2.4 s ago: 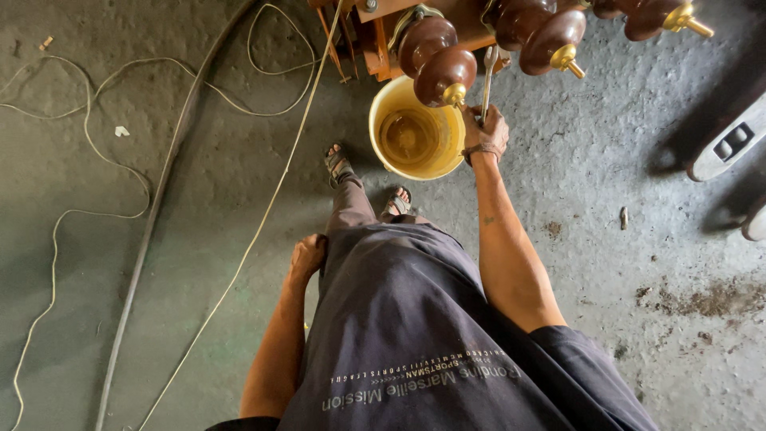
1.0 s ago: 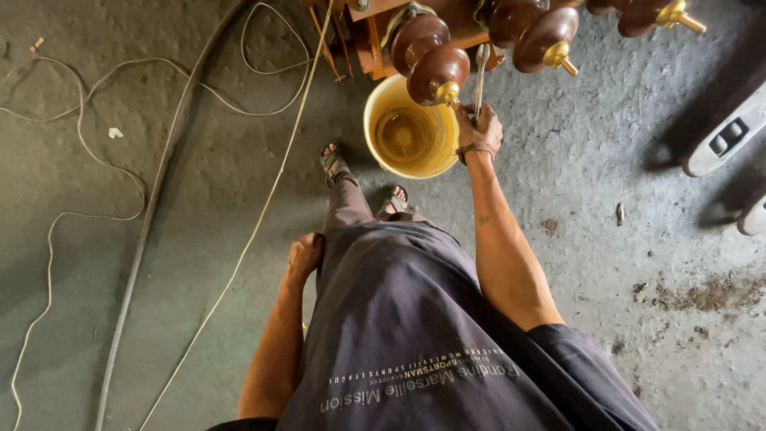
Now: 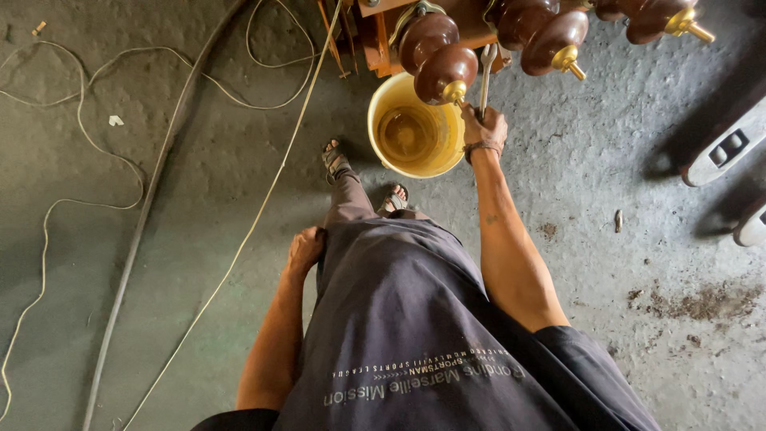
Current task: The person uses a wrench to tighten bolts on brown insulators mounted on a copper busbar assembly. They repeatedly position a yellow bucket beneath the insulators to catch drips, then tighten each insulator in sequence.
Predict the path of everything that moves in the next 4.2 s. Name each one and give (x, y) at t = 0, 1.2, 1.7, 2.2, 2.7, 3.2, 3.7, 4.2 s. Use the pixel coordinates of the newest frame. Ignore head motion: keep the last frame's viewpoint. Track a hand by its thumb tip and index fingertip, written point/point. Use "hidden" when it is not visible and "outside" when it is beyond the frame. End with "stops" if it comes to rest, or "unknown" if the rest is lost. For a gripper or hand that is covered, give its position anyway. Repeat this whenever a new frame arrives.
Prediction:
silver open-end wrench: (485, 83) (483, 84) (479, 83) (479, 82) (483, 82) (484, 80) (491, 81) (508, 89)
left hand: (322, 226)/(324, 230) (320, 223)/(320, 227) (321, 223)/(322, 225) (322, 221)/(323, 225) (325, 228)/(326, 232) (321, 245)/(323, 249) (304, 251)/(303, 255) (286, 250)/(287, 248)
right hand: (462, 106)/(468, 121) (461, 105)/(473, 112) (459, 108)/(470, 113) (457, 104)/(470, 109) (464, 104)/(474, 109) (464, 100)/(474, 107) (466, 99)/(479, 103) (480, 103)/(494, 112)

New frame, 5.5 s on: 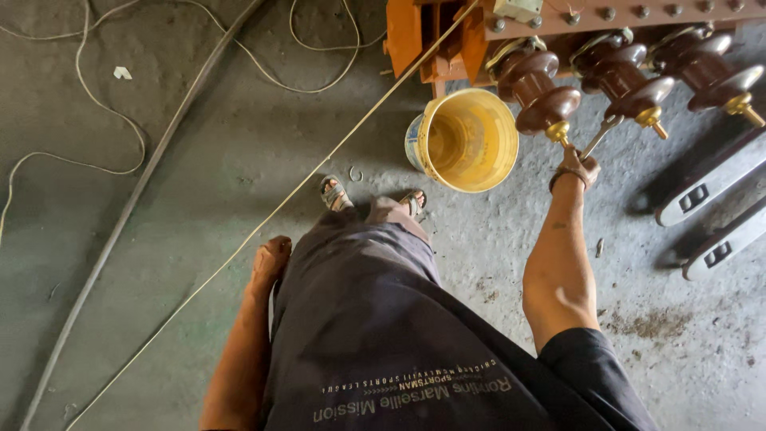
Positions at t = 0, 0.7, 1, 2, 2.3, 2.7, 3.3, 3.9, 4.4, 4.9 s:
silver open-end wrench: (597, 139) (585, 139) (575, 139) (571, 137) (570, 135) (571, 135) (579, 134) (566, 135) (500, 230) (488, 302)
left hand: (291, 236)/(291, 234) (314, 221)/(314, 217) (331, 196)/(331, 197) (349, 205)/(347, 204) (352, 200)/(351, 198) (349, 203)/(347, 203) (350, 204)/(349, 202) (349, 204)/(348, 204) (347, 207)/(344, 205) (435, 175)/(431, 178)
right hand: (570, 133)/(572, 147) (560, 139)/(563, 153) (551, 141)/(553, 156) (546, 146)/(548, 156) (547, 146)/(551, 156) (548, 144)/(552, 155) (550, 143)/(544, 154) (544, 143)/(542, 155) (482, 239)/(480, 257) (473, 302)/(468, 316)

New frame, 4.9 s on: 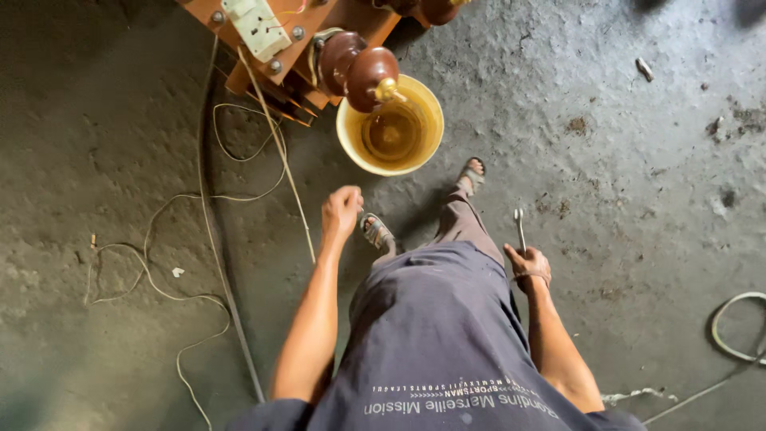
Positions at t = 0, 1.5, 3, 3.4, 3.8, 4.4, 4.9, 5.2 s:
silver open-end wrench: (521, 235) outside outside outside outside outside outside outside
left hand: (356, 190)/(360, 192) (375, 150)/(363, 167) (498, 17)/(521, 40) (534, 12)/(543, 30) (542, 1)/(572, 0) outside/(556, 3) outside/(515, 15) outside/(499, 5)
right hand: (503, 247)/(515, 259) (653, 0)/(663, 16) outside outside outside outside outside outside

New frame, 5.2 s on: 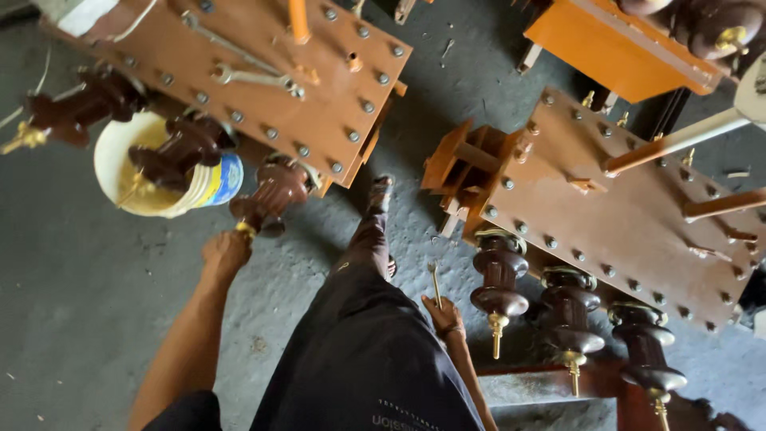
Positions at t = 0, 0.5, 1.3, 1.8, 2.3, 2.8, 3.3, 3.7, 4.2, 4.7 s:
silver open-end wrench: (436, 286) (437, 266) (276, 206) (153, 160) (144, 122) (114, 128) (139, 127) (145, 130) (141, 126) (141, 124)
left hand: (248, 242)/(242, 241) (270, 223)/(262, 225) (183, 384)/(184, 379) (142, 350)/(145, 351) (67, 311)/(74, 311) (73, 311)/(82, 311) (4, 297)/(17, 297) outside stops
right hand: (421, 294)/(430, 304) (416, 283)/(432, 291) (254, 252)/(275, 254) (146, 189)/(175, 193) (131, 150)/(160, 154) (101, 151)/(128, 164) (126, 148)/(149, 161) (127, 147)/(150, 159) (126, 149)/(145, 147) (127, 149)/(148, 154)

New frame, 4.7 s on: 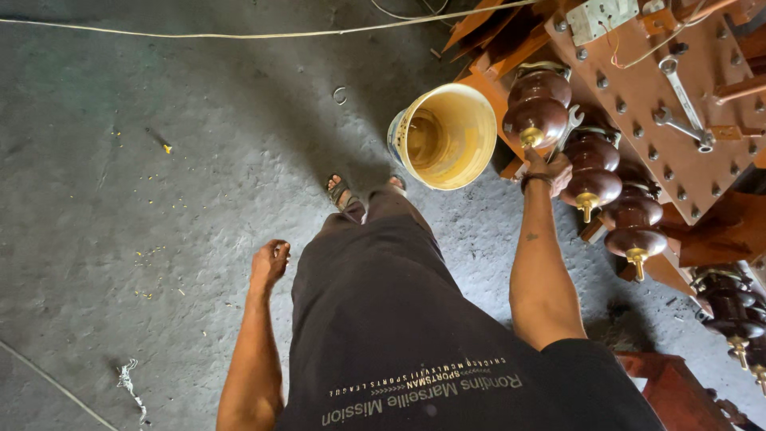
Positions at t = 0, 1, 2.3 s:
silver open-end wrench: (563, 134) (562, 136) (540, 158)
left hand: (290, 240)/(288, 240) (295, 232)/(293, 233) (296, 111)/(291, 112)
right hand: (523, 147)/(543, 159) (520, 151)/(541, 157) (506, 159)/(513, 176)

